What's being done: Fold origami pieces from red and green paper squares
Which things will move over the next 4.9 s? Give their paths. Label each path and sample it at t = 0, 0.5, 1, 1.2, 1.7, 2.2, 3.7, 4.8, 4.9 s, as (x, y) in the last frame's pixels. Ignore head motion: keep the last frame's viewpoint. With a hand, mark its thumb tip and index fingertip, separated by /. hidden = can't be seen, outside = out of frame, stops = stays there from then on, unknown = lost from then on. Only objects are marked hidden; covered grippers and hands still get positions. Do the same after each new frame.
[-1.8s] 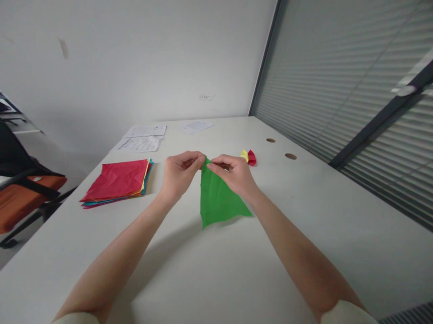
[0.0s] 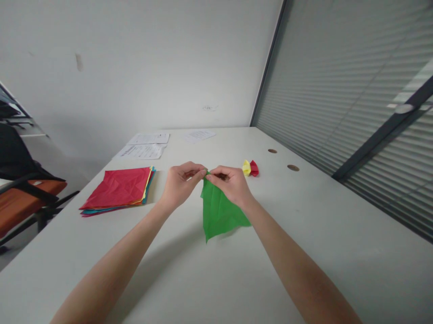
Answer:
green paper sheet: (221, 211) (220, 212) (220, 209) (221, 203) (220, 202) (224, 189) (220, 178) stops
left hand: (208, 173)/(207, 173) (208, 172)/(206, 173) (203, 167)/(200, 167) (213, 176)/(209, 175) (214, 180)/(212, 181) (212, 180)/(210, 175) (201, 165)/(194, 170) (198, 161)/(192, 168) (197, 161)/(192, 168)
right hand: (205, 176)/(206, 179) (206, 176)/(205, 179) (207, 178)/(208, 181) (215, 170)/(215, 172) (218, 168)/(222, 175) (228, 163)/(230, 166) (261, 146)/(261, 156) stops

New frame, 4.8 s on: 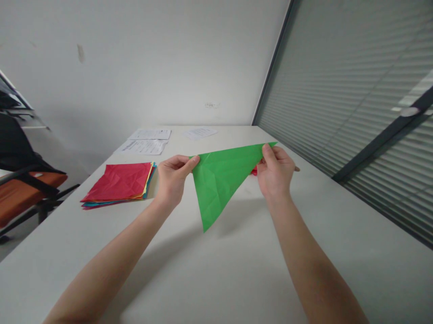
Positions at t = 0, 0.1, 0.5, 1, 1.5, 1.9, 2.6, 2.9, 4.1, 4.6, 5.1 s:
green paper sheet: (221, 178) (221, 177) (216, 182) (216, 182) (215, 182) (216, 181) (208, 178) (208, 178) (218, 201) (225, 191) (238, 175)
left hand: (200, 158)/(193, 164) (199, 158)/(193, 164) (199, 159)/(194, 164) (199, 158)/(191, 165) (198, 157)/(191, 166) (198, 158)/(191, 166) (189, 154)/(182, 162) (189, 154)/(182, 161) (219, 182)/(216, 184) (219, 188)/(216, 188) (207, 171)/(204, 166)
right hand: (266, 144)/(264, 155) (265, 144)/(262, 153) (241, 155)/(241, 155) (242, 154)/(244, 156) (242, 154)/(244, 157) (241, 154)/(243, 156) (256, 148)/(255, 158) (256, 148)/(255, 159) (226, 177)/(224, 181) (229, 165)/(229, 170) (260, 146)/(256, 151)

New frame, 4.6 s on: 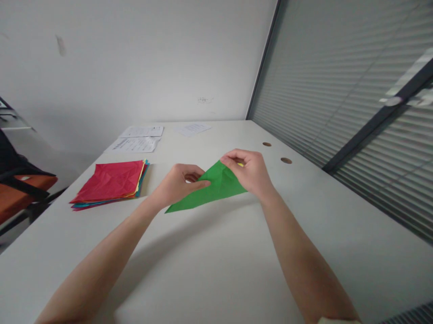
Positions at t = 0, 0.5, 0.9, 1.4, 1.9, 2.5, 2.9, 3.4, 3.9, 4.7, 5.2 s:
green paper sheet: (216, 184) (230, 168) (211, 170) (213, 166) (214, 168) (213, 169) (213, 168) (217, 168) (216, 166) (223, 169) (229, 170)
left hand: (210, 183)/(208, 182) (197, 166)/(195, 161) (219, 179)/(212, 163) (214, 173)/(212, 175) (211, 169)/(201, 153) (208, 166)/(204, 160) (204, 163)/(202, 158) (197, 159)/(199, 163) (192, 156)/(194, 167) (188, 152)/(187, 154) (187, 156)/(180, 161)
right hand: (220, 158)/(220, 164) (250, 139)/(247, 144) (236, 146)/(232, 151) (242, 143)/(238, 148) (237, 145)/(234, 150) (239, 144)/(236, 150) (238, 144)/(236, 149) (241, 142)/(238, 148) (240, 144)/(239, 149) (241, 144)/(241, 150) (245, 145)/(246, 149)

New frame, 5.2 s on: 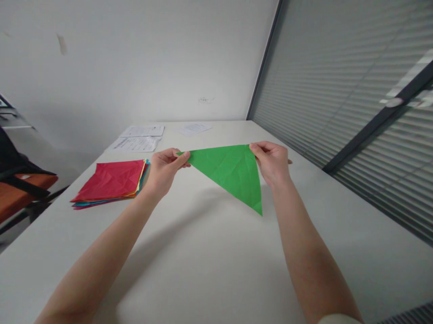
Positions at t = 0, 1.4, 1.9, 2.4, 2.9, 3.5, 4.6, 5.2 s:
green paper sheet: (232, 169) (215, 174) (215, 174) (221, 167) (223, 166) (224, 167) (206, 195) (208, 195)
left hand: (190, 154)/(183, 160) (208, 166)/(196, 154) (208, 167)/(197, 155) (202, 160)/(202, 159) (190, 152)/(188, 157) (185, 151)/(180, 155) (209, 171)/(207, 172) (210, 171)/(208, 171)
right hand: (248, 145)/(249, 149) (233, 148)/(232, 151) (234, 149)/(233, 150) (242, 146)/(242, 147) (243, 147)/(243, 148) (245, 149)/(245, 150) (210, 168)/(209, 170) (210, 168)/(211, 170)

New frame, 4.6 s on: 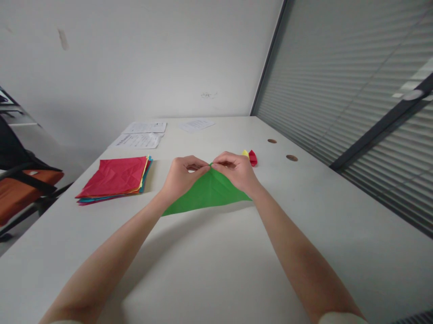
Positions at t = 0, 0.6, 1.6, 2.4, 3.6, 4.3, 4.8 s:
green paper sheet: (208, 193) (210, 193) (210, 198) (212, 208) (212, 206) (211, 207) (209, 192)
left hand: (211, 168)/(209, 170) (213, 169)/(210, 168) (209, 176)/(208, 178) (207, 190)/(208, 193) (207, 190)/(207, 191) (206, 190)/(208, 187) (209, 176)/(208, 178)
right hand: (212, 165)/(211, 167) (213, 166)/(213, 168) (210, 175)/(210, 178) (211, 185)/(212, 186) (218, 203)/(217, 193) (211, 190)/(213, 187) (211, 172)/(212, 171)

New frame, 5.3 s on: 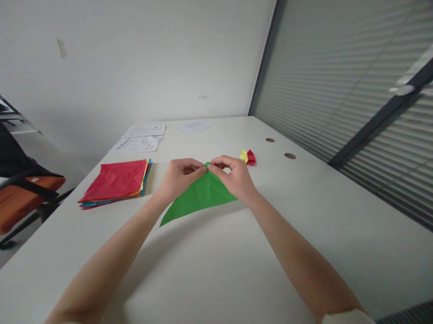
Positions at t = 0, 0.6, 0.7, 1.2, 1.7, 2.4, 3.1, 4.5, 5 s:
green paper sheet: (204, 193) (205, 195) (205, 195) (204, 195) (207, 193) (210, 203) (210, 208) (214, 205) (214, 205)
left hand: (208, 169)/(206, 172) (209, 169)/(207, 172) (208, 169)/(206, 171) (209, 169)/(206, 171) (210, 171)/(209, 173) (207, 183)/(208, 186) (206, 191)/(208, 192) (214, 215)/(209, 204) (216, 219)/(210, 202)
right hand: (208, 166)/(207, 168) (210, 164)/(208, 168) (210, 164)/(208, 168) (210, 164)/(208, 168) (212, 165)/(210, 168) (211, 179)/(209, 180) (211, 185)/(210, 187) (215, 217)/(211, 209) (214, 233)/(212, 208)

